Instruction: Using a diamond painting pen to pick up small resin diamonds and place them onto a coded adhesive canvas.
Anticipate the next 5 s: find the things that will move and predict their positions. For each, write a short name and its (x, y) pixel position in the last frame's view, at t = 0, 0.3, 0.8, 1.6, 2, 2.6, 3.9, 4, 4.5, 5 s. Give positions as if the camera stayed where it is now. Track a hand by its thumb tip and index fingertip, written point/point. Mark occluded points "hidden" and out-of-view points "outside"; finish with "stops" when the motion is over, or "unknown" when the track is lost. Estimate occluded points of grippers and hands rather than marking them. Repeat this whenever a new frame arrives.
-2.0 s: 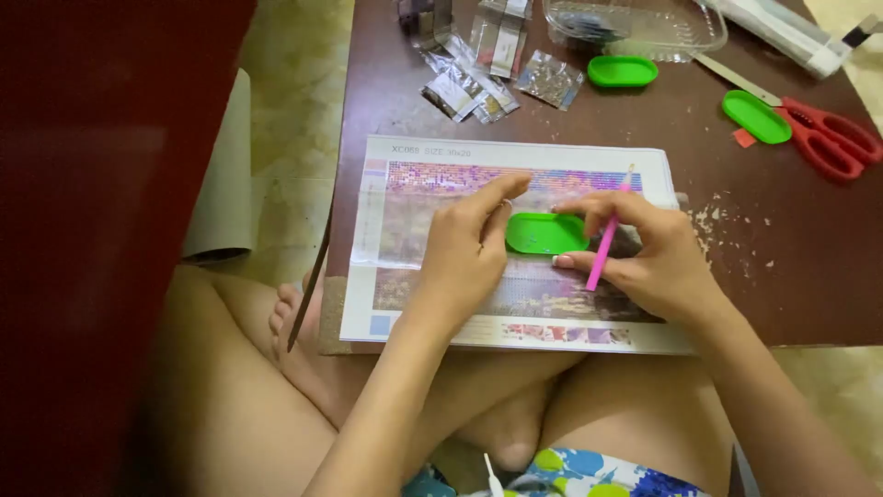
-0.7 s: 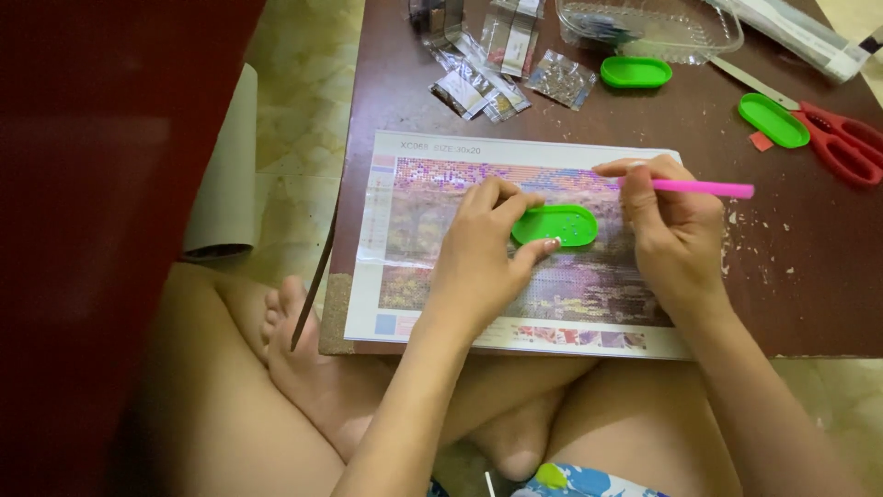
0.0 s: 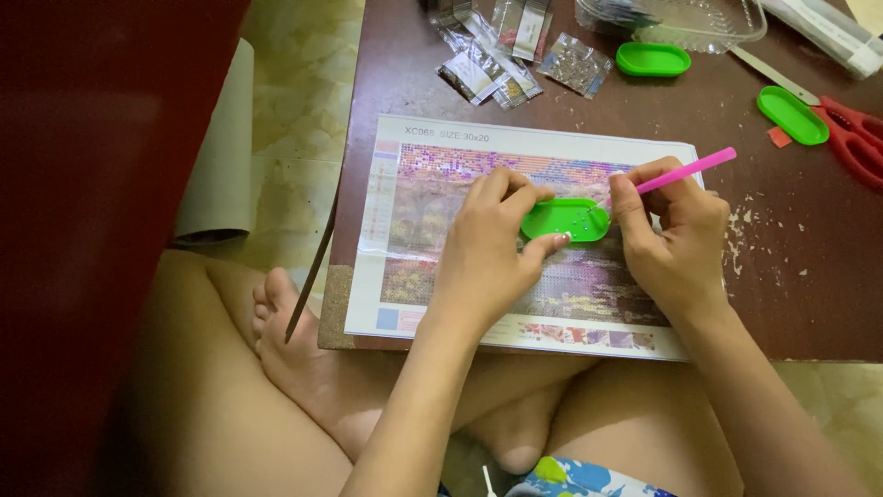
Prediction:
pink diamond painting pen: (668, 177) (685, 164) (647, 138) (663, 142) (618, 205) (619, 212) (651, 275) (655, 281) (698, 215) (641, 193)
green oval plastic tray: (566, 221) (563, 222) (562, 222) (562, 224) (560, 222) (561, 224) (551, 213) (554, 214) (542, 218) (543, 222)
left hand: (557, 240)/(548, 200) (555, 238)/(546, 200) (555, 240)/(546, 201) (553, 242)/(544, 201) (553, 242)/(545, 200) (558, 246)/(546, 204) (549, 245)/(533, 200) (551, 244)/(539, 199) (542, 247)/(525, 208) (535, 250)/(519, 211)
right hand: (616, 183)/(620, 191) (625, 172)/(628, 179) (597, 149)/(600, 157) (611, 145)/(609, 139) (586, 183)/(570, 169) (586, 179)/(579, 181) (625, 251)/(621, 234) (629, 255)/(627, 238) (655, 195)/(629, 179) (598, 183)/(586, 198)

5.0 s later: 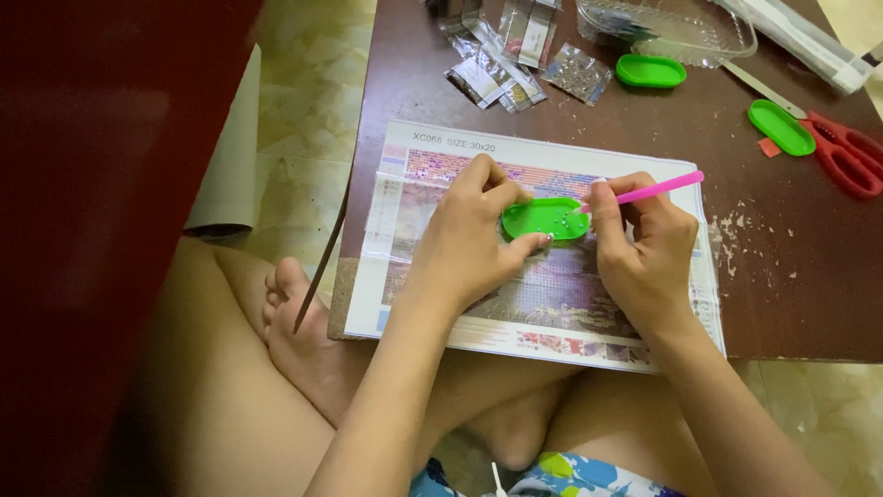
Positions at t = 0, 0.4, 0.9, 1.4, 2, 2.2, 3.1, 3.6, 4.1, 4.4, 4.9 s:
pink diamond painting pen: (642, 193) (637, 191) (599, 152) (597, 154) (629, 179) (632, 193) (615, 150) (607, 151) (602, 150) (643, 171) (637, 186)
right hand: (600, 182)/(589, 197) (597, 183)/(588, 200) (556, 151)/(549, 166) (555, 152)/(550, 168) (586, 169)/(575, 190) (589, 187)/(579, 206) (572, 152)/(565, 163) (567, 147)/(559, 168) (560, 149)/(555, 167) (596, 173)/(590, 177) (595, 190)/(590, 204)

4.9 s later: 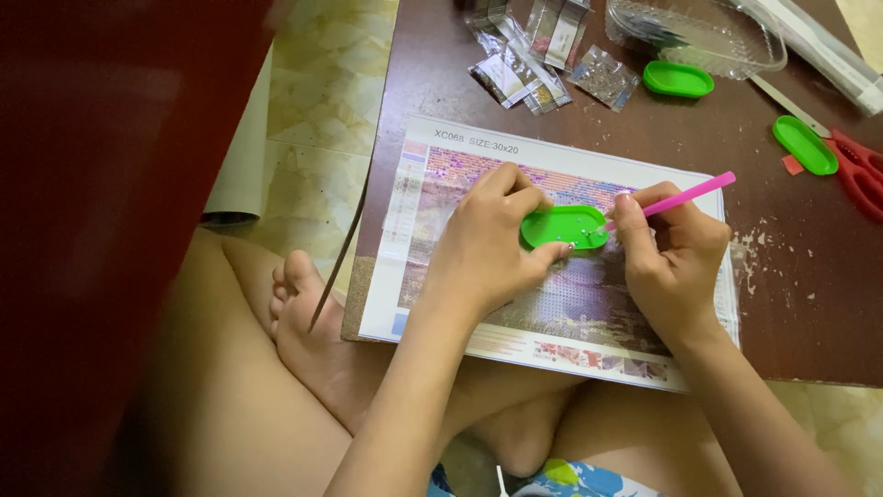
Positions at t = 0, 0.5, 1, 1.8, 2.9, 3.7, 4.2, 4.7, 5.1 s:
pink diamond painting pen: (668, 203) (679, 182) (639, 158) (657, 161) (668, 167) (642, 157) stops
right hand: (623, 203)/(617, 217) (631, 182)/(621, 191) (598, 161)/(593, 174) (613, 161)/(606, 172) (624, 168)/(615, 179) (601, 160)/(595, 172) (597, 163)/(593, 174) stops

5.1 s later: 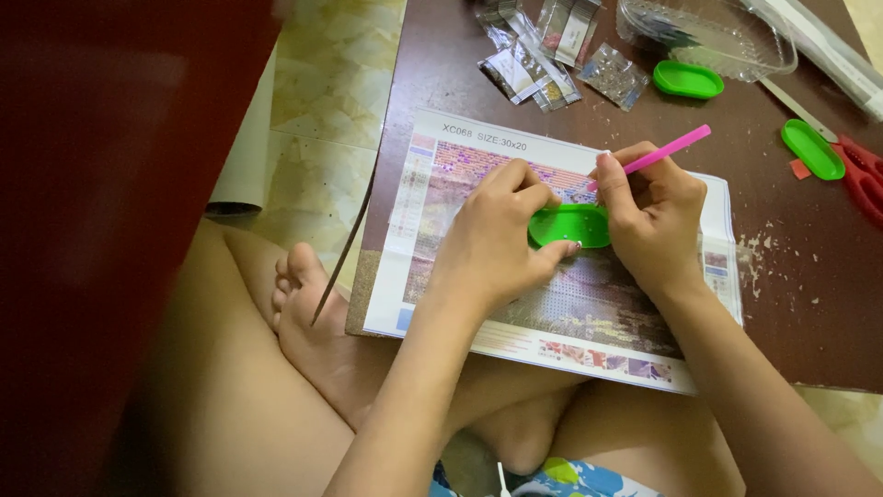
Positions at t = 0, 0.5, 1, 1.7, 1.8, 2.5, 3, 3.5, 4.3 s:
pink diamond painting pen: (648, 159) (673, 195) (704, 214) (687, 235) (713, 218) (715, 209) (685, 217) (694, 201) (659, 173)
green oval plastic tray: (571, 226) (571, 226) (572, 231) (594, 223) (619, 202) (573, 231) stops
left hand: (564, 248)/(550, 216) (562, 246)/(547, 220) (566, 259)/(559, 215) (568, 271)/(561, 173) (570, 271)/(563, 181) (569, 253)/(551, 218) stops
right hand: (604, 162)/(599, 171) (629, 196)/(618, 206) (666, 189)/(649, 179) (620, 262)/(635, 215) (641, 240)/(664, 201) (663, 196)/(650, 164) (636, 212)/(633, 210) (644, 196)/(638, 196) (613, 172)/(611, 179)

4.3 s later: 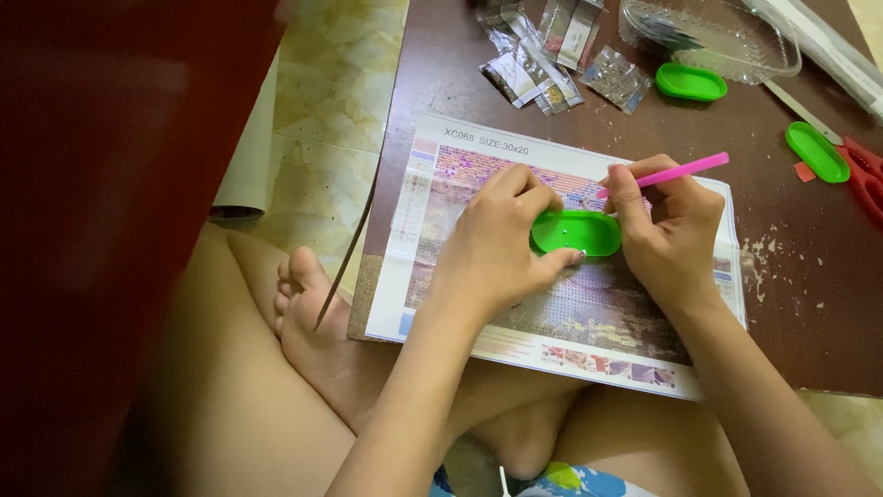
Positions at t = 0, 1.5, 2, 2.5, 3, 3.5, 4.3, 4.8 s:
pink diamond painting pen: (662, 175) (706, 215) (694, 218) (662, 166) (651, 168) (646, 169) (656, 214) (662, 205)
right hand: (616, 174)/(614, 181) (658, 212)/(648, 222) (648, 215)/(641, 218) (619, 163)/(613, 174) (606, 169)/(600, 178) (601, 171)/(596, 177) (609, 216)/(603, 216) (611, 192)/(598, 215)

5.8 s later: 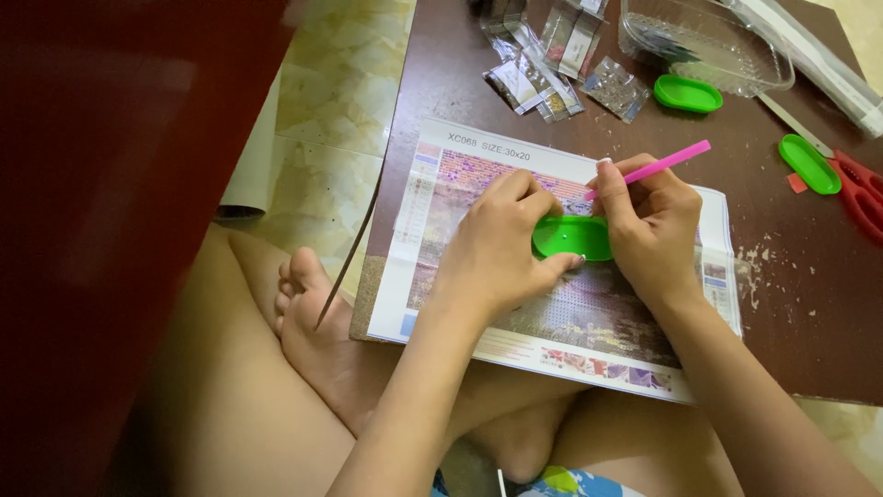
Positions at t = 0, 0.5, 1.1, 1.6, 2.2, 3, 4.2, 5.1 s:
pink diamond painting pen: (646, 171) (646, 172) (642, 173) (643, 175) (645, 172) (652, 226) (635, 227) (628, 226)
right hand: (603, 171)/(597, 183) (603, 172)/(596, 180) (599, 166)/(588, 187) (601, 169)/(590, 188) (604, 165)/(592, 187) (598, 219)/(594, 226) (577, 225)/(577, 227) (570, 227)/(573, 227)

